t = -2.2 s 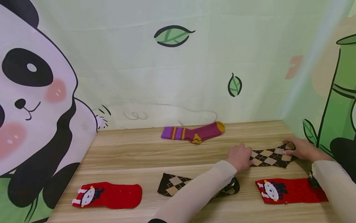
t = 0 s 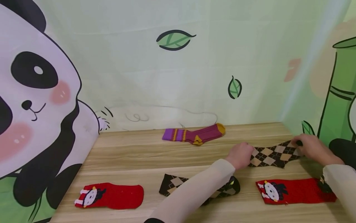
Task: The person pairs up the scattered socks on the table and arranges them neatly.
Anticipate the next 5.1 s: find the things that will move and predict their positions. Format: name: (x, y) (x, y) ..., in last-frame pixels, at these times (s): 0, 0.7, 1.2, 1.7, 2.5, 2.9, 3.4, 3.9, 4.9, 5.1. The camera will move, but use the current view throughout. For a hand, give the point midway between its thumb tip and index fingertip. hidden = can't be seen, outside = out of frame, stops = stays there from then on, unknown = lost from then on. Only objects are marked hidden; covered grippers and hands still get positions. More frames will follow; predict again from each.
brown argyle sock: (274, 155) (274, 152) (274, 151) (274, 149) (275, 146) (274, 147) (270, 146) (268, 149) (256, 154) (253, 156)
left hand: (243, 153) (239, 152) (239, 151) (241, 146) (242, 144) (240, 144) (234, 143) (229, 146) (216, 150) (213, 151)
right hand: (283, 142) (286, 140) (287, 138) (288, 137) (289, 136) (290, 135) (288, 134) (287, 136) (276, 141) (274, 142)

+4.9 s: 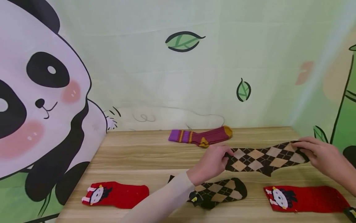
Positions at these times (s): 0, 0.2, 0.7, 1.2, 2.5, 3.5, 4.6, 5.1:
brown argyle sock: (265, 159) (262, 160) (254, 163) (241, 166) (214, 176) (209, 182) (207, 190) (207, 191)
left hand: (224, 153) (220, 154) (212, 156) (202, 158) (176, 167) (172, 170) (172, 177) (172, 177)
right hand: (286, 146) (284, 147) (276, 150) (264, 154) (238, 163) (234, 169) (230, 177) (229, 179)

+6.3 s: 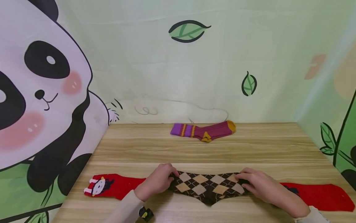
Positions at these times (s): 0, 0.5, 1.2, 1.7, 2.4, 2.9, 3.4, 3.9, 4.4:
brown argyle sock: (208, 186) (208, 187) (208, 187) (207, 187) (207, 187) (207, 185) (208, 176) (208, 167) (208, 158)
left hand: (174, 172) (180, 167) (185, 179) (184, 183) (184, 183) (184, 181) (186, 172) (187, 163) (186, 154)
right hand: (231, 176) (224, 172) (217, 180) (217, 185) (217, 185) (217, 182) (218, 174) (217, 165) (215, 156)

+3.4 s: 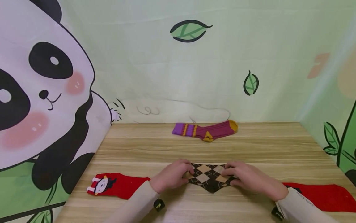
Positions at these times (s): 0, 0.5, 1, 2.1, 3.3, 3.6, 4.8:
brown argyle sock: (210, 176) (210, 167) (209, 158) (208, 147) (208, 146) (208, 146) (205, 145)
left hand: (188, 172) (189, 162) (188, 153) (188, 144) (188, 144) (188, 144) (178, 145)
right hand: (219, 174) (219, 165) (217, 155) (216, 145) (216, 144) (216, 144) (200, 143)

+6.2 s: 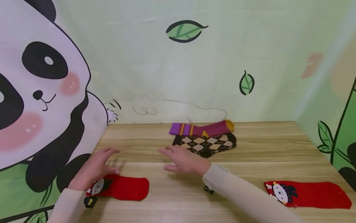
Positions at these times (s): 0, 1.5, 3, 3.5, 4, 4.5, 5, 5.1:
left hand: (123, 158) (107, 172) (107, 173) (107, 173) (105, 176) (99, 174) stops
right hand: (160, 155) (139, 173) (137, 184) (136, 184) (137, 183) (136, 181) (136, 179) (137, 178)

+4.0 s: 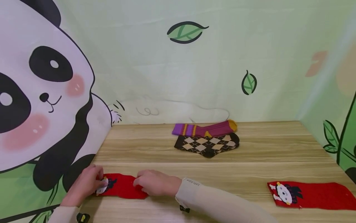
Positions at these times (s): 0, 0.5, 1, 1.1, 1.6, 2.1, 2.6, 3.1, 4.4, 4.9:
red sock with bunny picture: (120, 186) (119, 185) (119, 184) (119, 183) (122, 180) (127, 176) (134, 174) (142, 172) (167, 169) (178, 168)
left hand: (109, 176) (103, 174) (104, 173) (104, 173) (105, 171) (109, 168) (115, 165) (120, 163) (141, 162) (152, 163)
right hand: (140, 183) (139, 181) (139, 178) (140, 177) (144, 173) (150, 171) (157, 167) (165, 165) (189, 161) (200, 161)

